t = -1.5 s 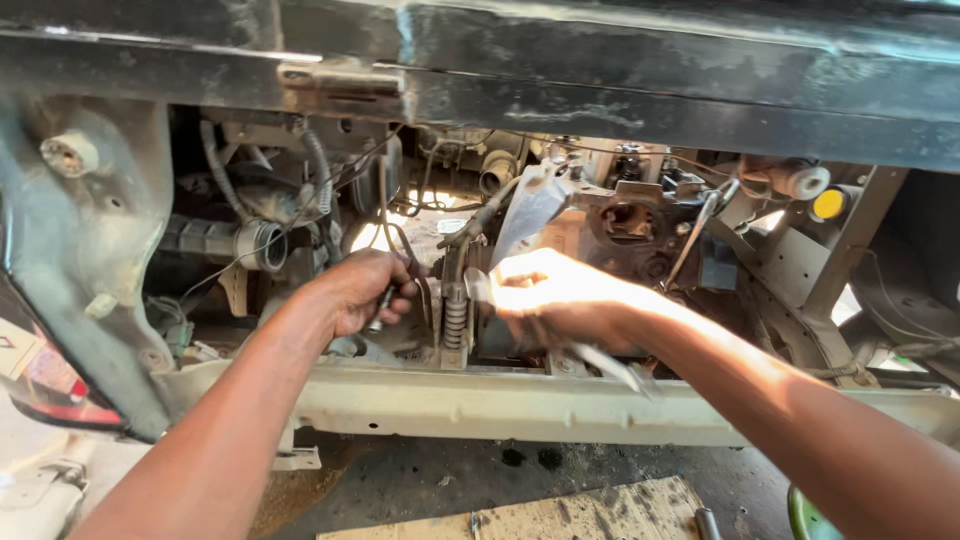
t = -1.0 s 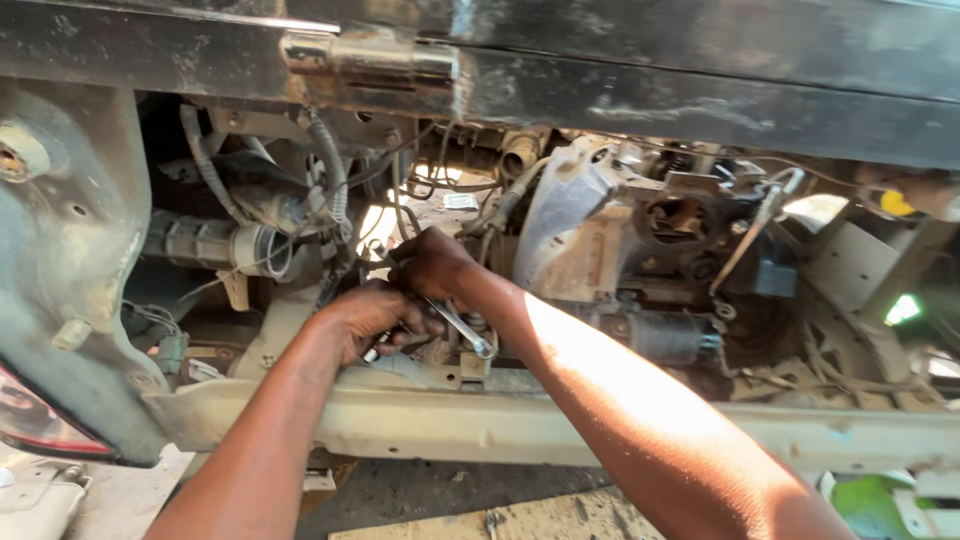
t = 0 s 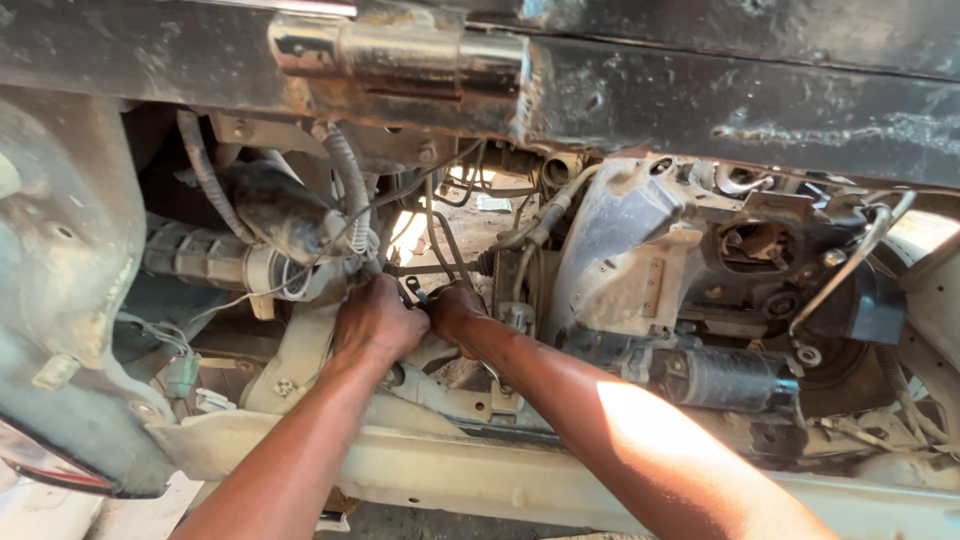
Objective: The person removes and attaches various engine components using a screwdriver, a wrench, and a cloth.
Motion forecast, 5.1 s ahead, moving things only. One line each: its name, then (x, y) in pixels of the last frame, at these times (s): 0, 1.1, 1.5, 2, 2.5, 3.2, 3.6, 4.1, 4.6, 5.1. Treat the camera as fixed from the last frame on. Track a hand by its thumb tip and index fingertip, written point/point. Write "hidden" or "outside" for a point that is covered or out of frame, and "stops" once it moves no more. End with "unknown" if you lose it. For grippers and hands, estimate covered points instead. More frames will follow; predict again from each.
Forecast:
long silver ring wrench: (468, 342) (480, 363) (467, 367) (451, 371) (482, 369) (479, 369) (469, 370) (489, 369) stops
left hand: (415, 317)/(398, 303) (468, 293)/(430, 286) (450, 315)/(445, 310) (449, 299)/(432, 306) (453, 279)/(426, 302) (478, 282)/(434, 285) (469, 281)/(422, 297) (463, 275)/(425, 299) (471, 280)/(425, 292) (466, 267)/(444, 284)
right hand: (425, 319)/(425, 312) (417, 330)/(422, 318) (408, 354)/(413, 342) (404, 353)/(403, 343) (413, 330)/(414, 314) (405, 333)/(408, 320) (412, 344)/(398, 330) (427, 325)/(421, 311) (416, 360)/(408, 352) (419, 309)/(420, 295)

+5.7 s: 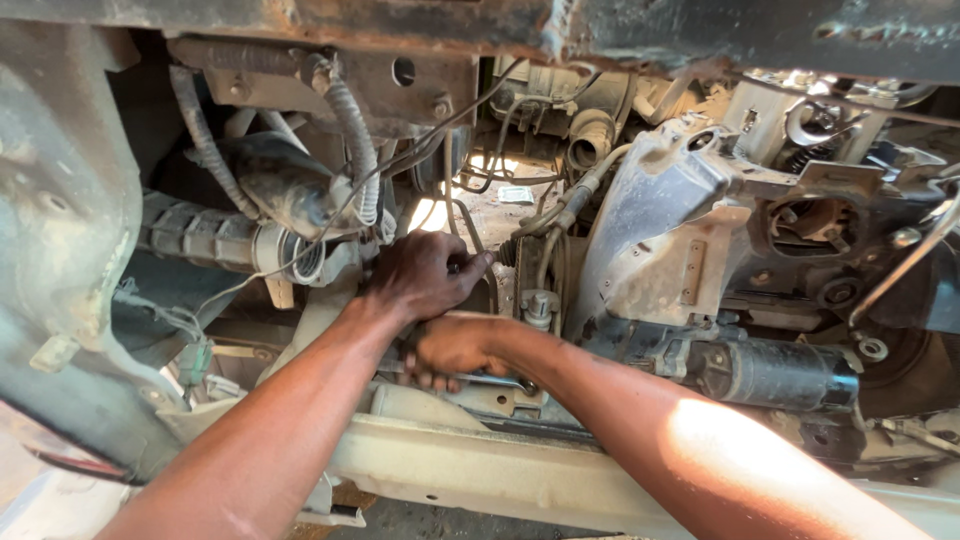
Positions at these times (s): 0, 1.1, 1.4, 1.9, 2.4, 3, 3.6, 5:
long silver ring wrench: (473, 376) (503, 351) (512, 354) (462, 375) (506, 305) (459, 237) (459, 253) (454, 259)
small metal socket wrench: hidden hidden hidden hidden (455, 280) (524, 376) (521, 357) hidden
left hand: (487, 260)/(452, 282) (483, 259)/(459, 271) (483, 264)/(462, 273) (483, 257)/(457, 273) (473, 301)/(458, 297) (518, 391)/(516, 387) (521, 389)/(531, 371) (514, 375)/(513, 369)
right hand: (411, 366)/(412, 379) (442, 298)/(434, 290) (445, 299)/(438, 287) (407, 370)/(408, 382) (464, 269)/(458, 265) (461, 254)/(468, 255) (459, 273)/(472, 266) (453, 281)/(473, 275)

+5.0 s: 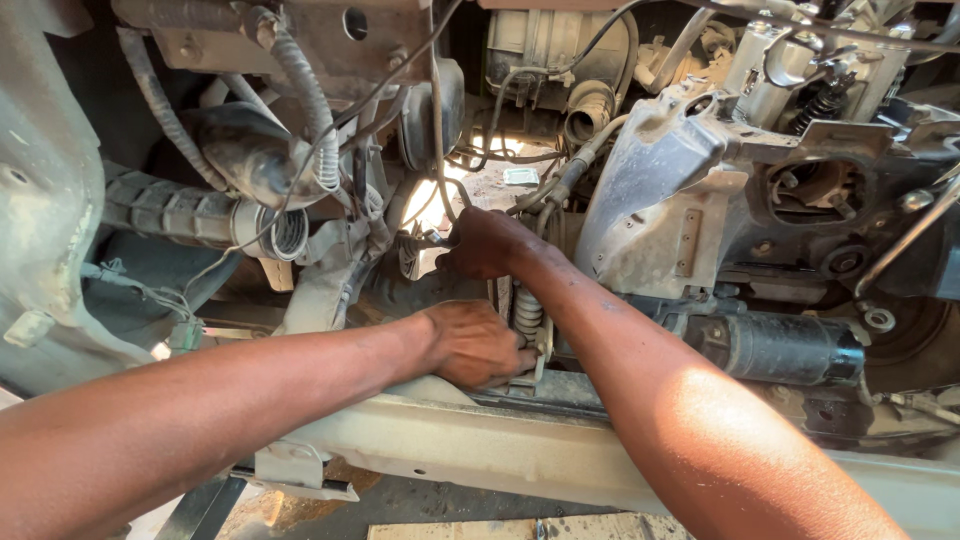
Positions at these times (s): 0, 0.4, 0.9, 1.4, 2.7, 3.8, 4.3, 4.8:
long silver ring wrench: (441, 243) (443, 244) (439, 244) (444, 246) (441, 247) (438, 241) (457, 245) (449, 275)
left hand: (504, 360)/(504, 354) (532, 372)/(505, 365) (529, 383)/(514, 366) (522, 388)/(518, 379) (536, 376)/(525, 347) (524, 373)/(504, 358) (526, 374)/(502, 362) (517, 379)/(489, 363)
right hand: (440, 266)/(462, 259) (440, 269)/(462, 261) (439, 271)/(465, 266) (440, 270)/(463, 260) (436, 271)/(469, 267) (460, 261)/(457, 257) (480, 254)/(476, 251) (468, 281)/(446, 274)

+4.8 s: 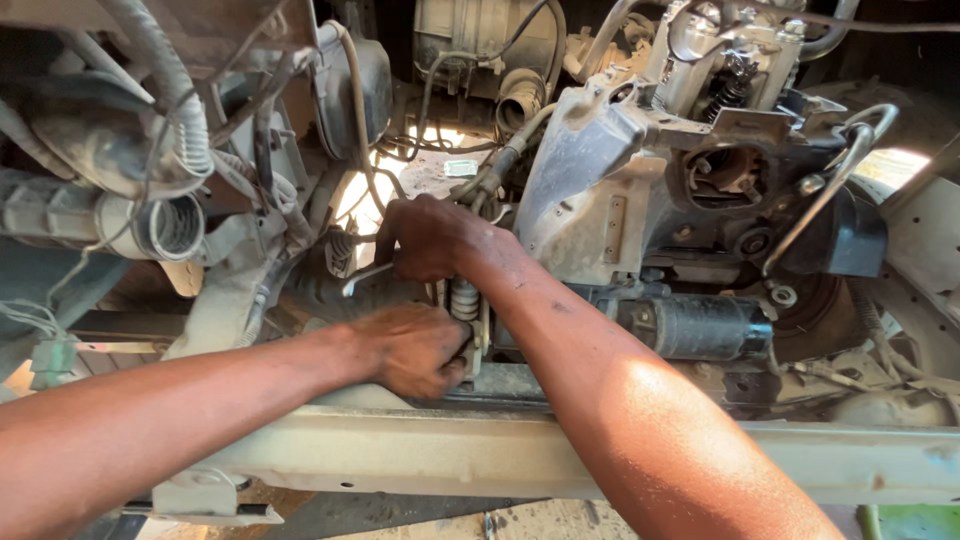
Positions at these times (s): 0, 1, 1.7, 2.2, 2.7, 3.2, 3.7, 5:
long silver ring wrench: (382, 268) (382, 254) (377, 245) (381, 248) (377, 243) stops
left hand: (458, 372)/(430, 358) (461, 362)/(444, 348) (453, 363)/(454, 352) (448, 369)/(447, 363) (449, 363)/(453, 358) (457, 364)/(460, 355) (453, 365)/(452, 356) (460, 366)/(445, 358)
right hand: (403, 274)/(379, 267) (388, 264)/(376, 253) (398, 253)/(384, 243) (400, 251)/(383, 244) (393, 252)/(381, 243) (396, 252)/(384, 241) (395, 247)/(382, 239) (400, 249)/(385, 250)

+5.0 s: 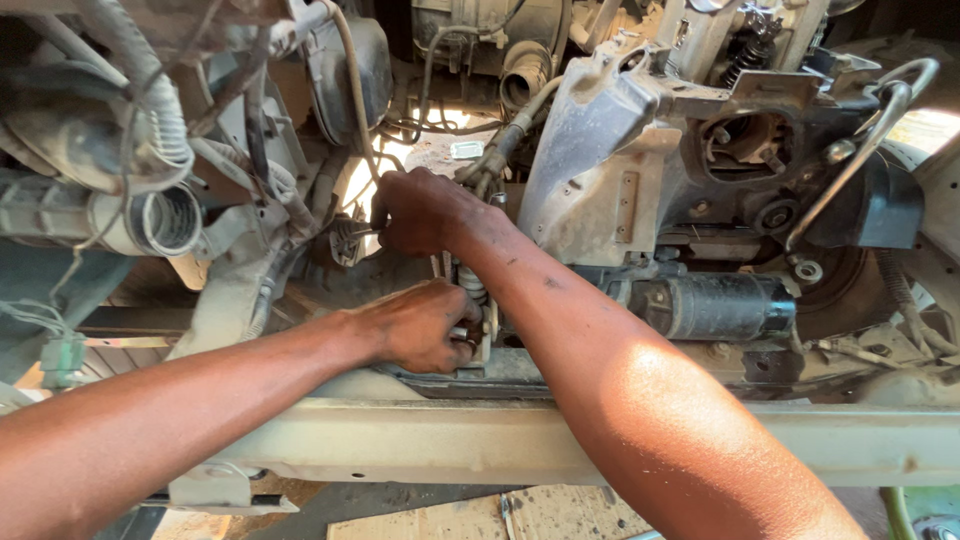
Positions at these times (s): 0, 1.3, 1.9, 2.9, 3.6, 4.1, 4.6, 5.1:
long silver ring wrench: (372, 231) (474, 99) (501, 84) (480, 127) (515, 139) (510, 142) (505, 133) (508, 131)
small metal socket wrench: (458, 333) hidden hidden hidden (442, 219) (448, 216) stops
left hand: (463, 357)/(448, 349) (428, 163)/(439, 171) (434, 170)/(448, 182) (500, 160)/(510, 177) (470, 172)/(479, 187) (472, 170)/(477, 186) (463, 164)/(471, 180) (464, 164)/(473, 181)
right hand: (400, 237)/(385, 238) (472, 71)/(480, 72) (512, 89)/(506, 79) (487, 105)/(494, 104) (504, 98)/(510, 95) (504, 100)/(504, 107) (499, 87)/(505, 90) (508, 85)/(504, 89)

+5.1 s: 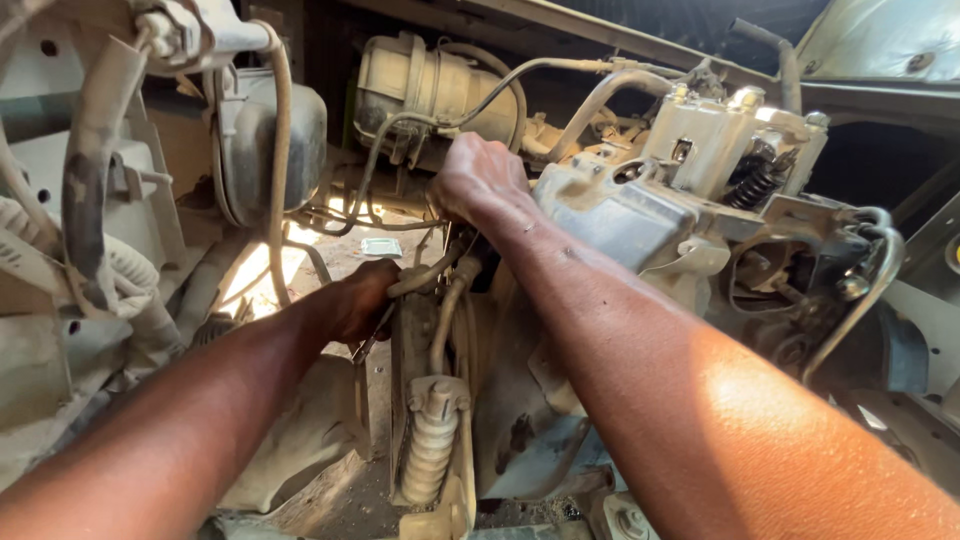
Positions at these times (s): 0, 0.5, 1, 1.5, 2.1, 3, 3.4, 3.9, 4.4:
long silver ring wrench: (458, 240) (456, 241) (447, 224) (452, 218) (451, 223) hidden hidden (441, 230) (442, 226)
left hand: (394, 273)/(404, 294) (395, 277)/(410, 298) (410, 257)/(427, 276) (419, 252)/(429, 263) (422, 254)/(433, 263) (429, 256)/(442, 274) (428, 255)/(443, 276) (428, 252)/(437, 273) (428, 251)/(433, 273)
right hand: (462, 190)/(457, 194) (462, 198)/(457, 191) (474, 167)/(465, 168) (482, 155)/(474, 159) (473, 170)/(468, 165) (454, 164)/(444, 185) (450, 159)/(444, 177) (415, 143)/(421, 152) (409, 141)/(411, 151)

